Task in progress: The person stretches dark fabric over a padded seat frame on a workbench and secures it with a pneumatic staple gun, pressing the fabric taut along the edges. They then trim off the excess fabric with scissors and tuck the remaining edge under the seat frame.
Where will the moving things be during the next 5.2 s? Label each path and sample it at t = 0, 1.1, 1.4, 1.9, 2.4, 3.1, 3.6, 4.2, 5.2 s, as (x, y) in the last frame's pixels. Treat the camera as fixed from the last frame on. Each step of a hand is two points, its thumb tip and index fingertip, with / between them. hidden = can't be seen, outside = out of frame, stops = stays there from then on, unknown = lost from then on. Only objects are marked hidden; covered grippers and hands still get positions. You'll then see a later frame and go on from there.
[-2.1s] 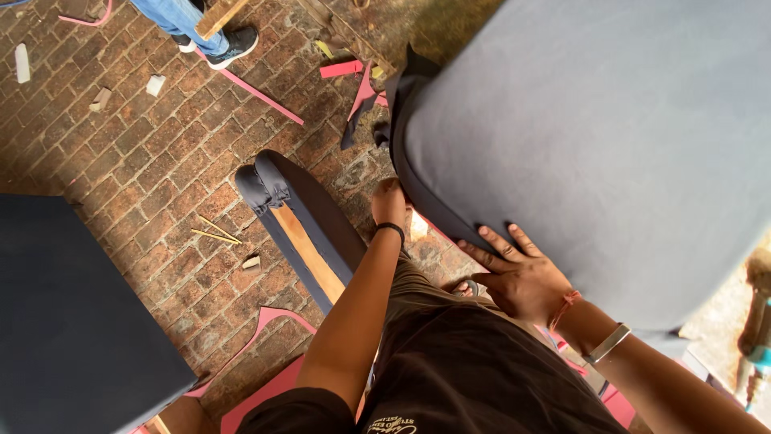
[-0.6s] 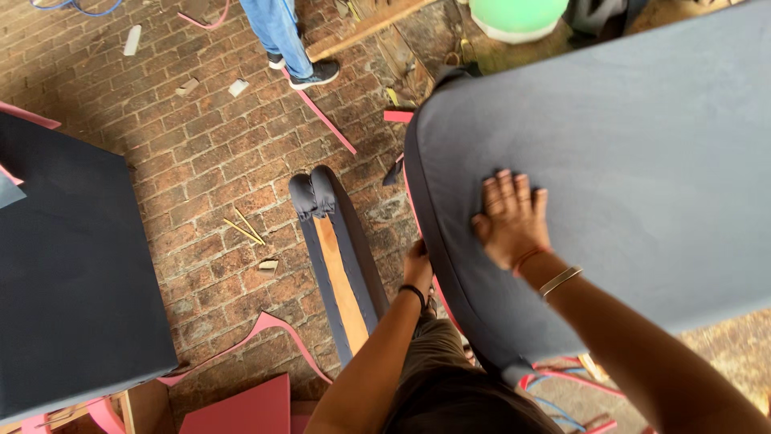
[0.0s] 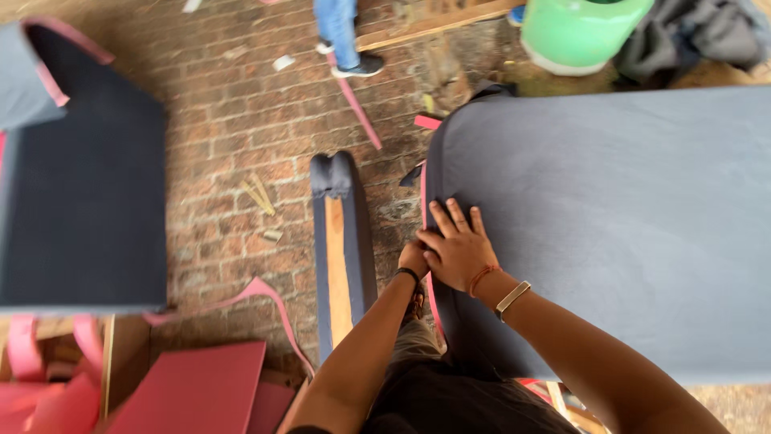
padded seat covered in dark grey fabric: (638, 235) (593, 216) (591, 212) (584, 211) (590, 223) (662, 249) (662, 249) (718, 277) (708, 253)
left hand: (435, 242)/(436, 236) (406, 216)/(415, 224) (401, 220)/(399, 224) (400, 228)/(398, 233) (396, 284)/(400, 278) (402, 250)/(379, 227) (683, 330)/(708, 295) outside outside
right hand: (429, 254)/(422, 233) (416, 247)/(405, 236) (424, 269)/(406, 251) (425, 229)/(411, 224) (427, 334)/(429, 332) (574, 299)/(592, 266) (648, 396)/(690, 390) outside outside

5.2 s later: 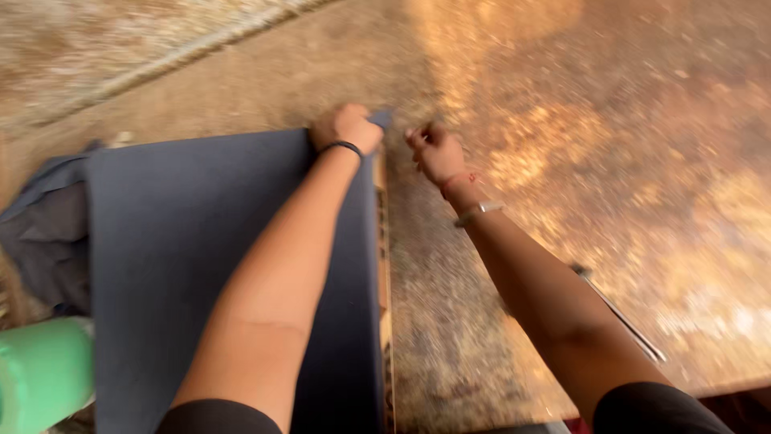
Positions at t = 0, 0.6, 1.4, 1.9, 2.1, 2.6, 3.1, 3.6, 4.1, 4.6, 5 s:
padded seat covered in dark grey fabric: (211, 325) (235, 325) (234, 316) (231, 318) (235, 323) (191, 357) (191, 357) (274, 366) (380, 291) (416, 260) (560, 220)
blue pneumatic staple gun: (608, 311) (587, 323) (416, 184) (432, 186) (454, 213) (460, 277) (320, 414) outside outside outside outside
left hand: (370, 129)/(367, 128) (376, 124)/(346, 113) (367, 124)/(346, 128) (369, 119)/(347, 123) (368, 114)/(350, 123) (347, 172)/(309, 140) outside outside outside outside/(347, 417) outside
right hand: (406, 127)/(417, 142) (548, 339)/(577, 304) (404, 183)/(393, 187) (416, 187)/(403, 192) (439, 212)/(425, 216) (460, 264)/(448, 263) (353, 337)/(354, 332) outside outside outside (611, 423)/(618, 359)

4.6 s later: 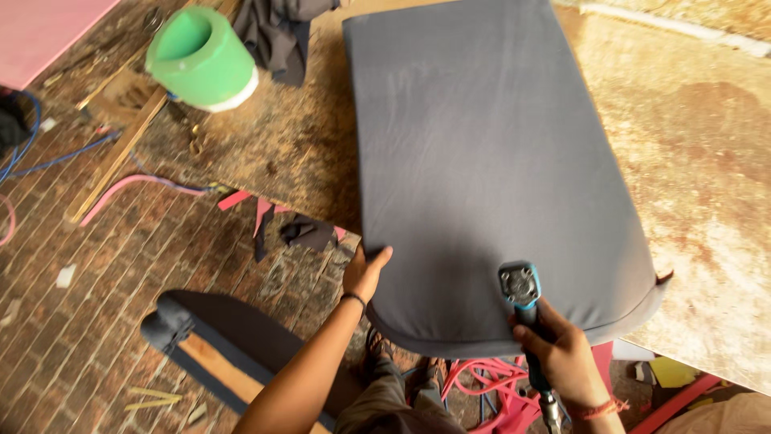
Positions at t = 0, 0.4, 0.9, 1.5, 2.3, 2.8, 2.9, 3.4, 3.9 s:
padded seat covered in dark grey fabric: (494, 175) (594, 207) (565, 182) (517, 212) (514, 226) (503, 213) (511, 216) (513, 209) (557, 225)
blue pneumatic staple gun: (526, 307) (583, 295) (594, 237) (461, 152) (461, 152) (461, 152) (461, 152) (461, 152) (535, 214)
left hand: (383, 247)/(377, 243) (517, 381)/(528, 362) (369, 181)/(382, 162) (372, 144)/(381, 158) (372, 168)/(366, 165) (345, 159)/(342, 156) (348, 158)/(343, 156) (359, 164)/(361, 173) (362, 153)/(363, 152)
right hand: (519, 332)/(521, 302) (562, 319)/(590, 284) (584, 261)/(594, 236) (383, 199)/(400, 181) (384, 195)/(387, 194) (362, 191)/(360, 188) (363, 188)/(360, 186) (364, 179)/(364, 181) (527, 258)/(541, 237)

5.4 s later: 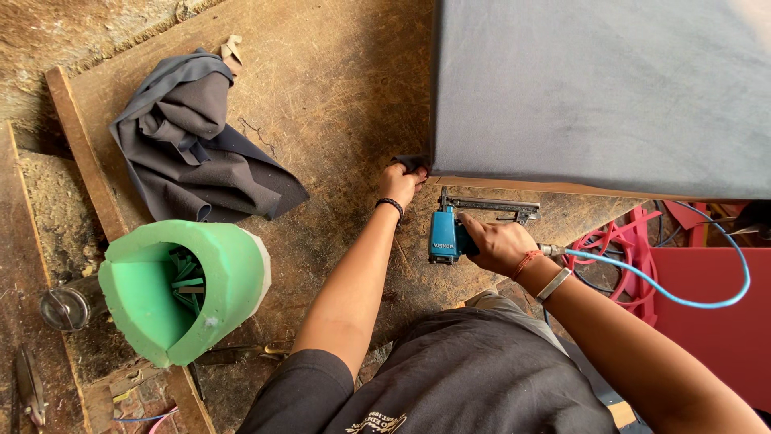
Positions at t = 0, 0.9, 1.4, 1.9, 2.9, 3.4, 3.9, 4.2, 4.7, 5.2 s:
padded seat covered in dark grey fabric: (620, 84) (647, 92) (631, 88) (659, 82) (569, 115) (544, 109) (504, 135) (447, 195) (454, 213) (482, 238)
blue pneumatic staple gun: (473, 230) (507, 252) outside outside outside (521, 219) stops
left hand: (428, 165)/(427, 168) (423, 169)/(423, 164) (538, 229)/(534, 229) outside (640, 347)/(623, 347) (525, 243)/(503, 217) (445, 261)/(389, 252) (352, 275)/(310, 270) (453, 286)/(410, 282) (584, 258)/(559, 270)
right hand: (466, 249)/(462, 212) (486, 268)/(486, 229) (659, 289)/(701, 267) outside outside (641, 110)/(641, 100) (670, 129)/(659, 127) (605, 254)/(598, 242) (580, 247)/(589, 243) (554, 252)/(561, 253)

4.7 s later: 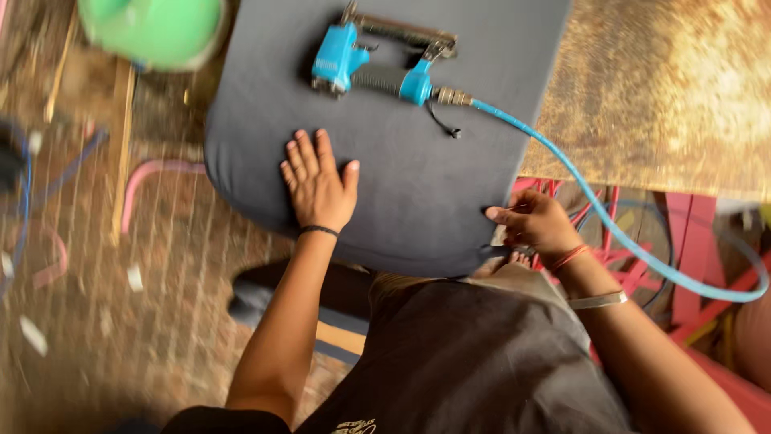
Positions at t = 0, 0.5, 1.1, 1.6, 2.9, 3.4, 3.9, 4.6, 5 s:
padded seat covered in dark grey fabric: (385, 84) (392, 120) (401, 103) (406, 73) (374, 2) (413, 61) (421, 112) stops
blue pneumatic staple gun: (377, 63) (377, 63) (377, 63) (377, 63) (377, 63) (377, 63) (377, 63) (523, 156) (511, 240)
left hand: (354, 163)/(317, 132) (485, 220)/(443, 204) (454, 213)/(435, 204) (430, 199)/(423, 195) (455, 200)/(454, 200) (443, 185)/(416, 149) (463, 205)/(447, 159) (463, 212)/(446, 163) (451, 226)/(441, 165)
right hand: (492, 210)/(506, 216) (463, 197)/(471, 205) (472, 190)/(457, 187) (466, 169)/(442, 167) (473, 187)/(463, 183) (478, 197)/(477, 195) (428, 127)/(423, 116) (516, 188)/(515, 140) (493, 261)/(490, 245)

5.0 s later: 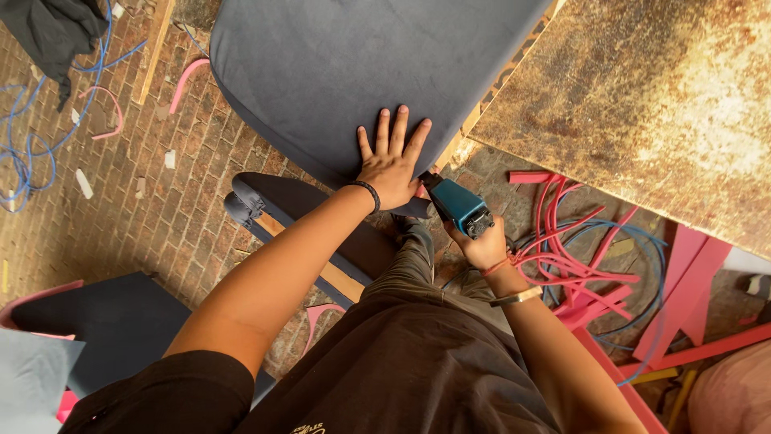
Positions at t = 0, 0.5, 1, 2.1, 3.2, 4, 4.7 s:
blue pneumatic staple gun: (458, 207) (448, 214) (514, 174) (590, 110) (586, 111) (515, 152) (486, 185)
left hand: (420, 183)/(424, 120) (406, 178)/(421, 120) (455, 124)/(444, 79) (445, 113)/(443, 76) (477, 121)/(480, 65) (464, 132)/(476, 59) (414, 193)/(435, 105)
right hand: (446, 227)/(450, 213) (439, 232)/(448, 225) (502, 184)/(498, 168) (486, 73)/(485, 90) (546, 133)/(591, 91) (499, 160)/(497, 154) (471, 191)/(470, 187)

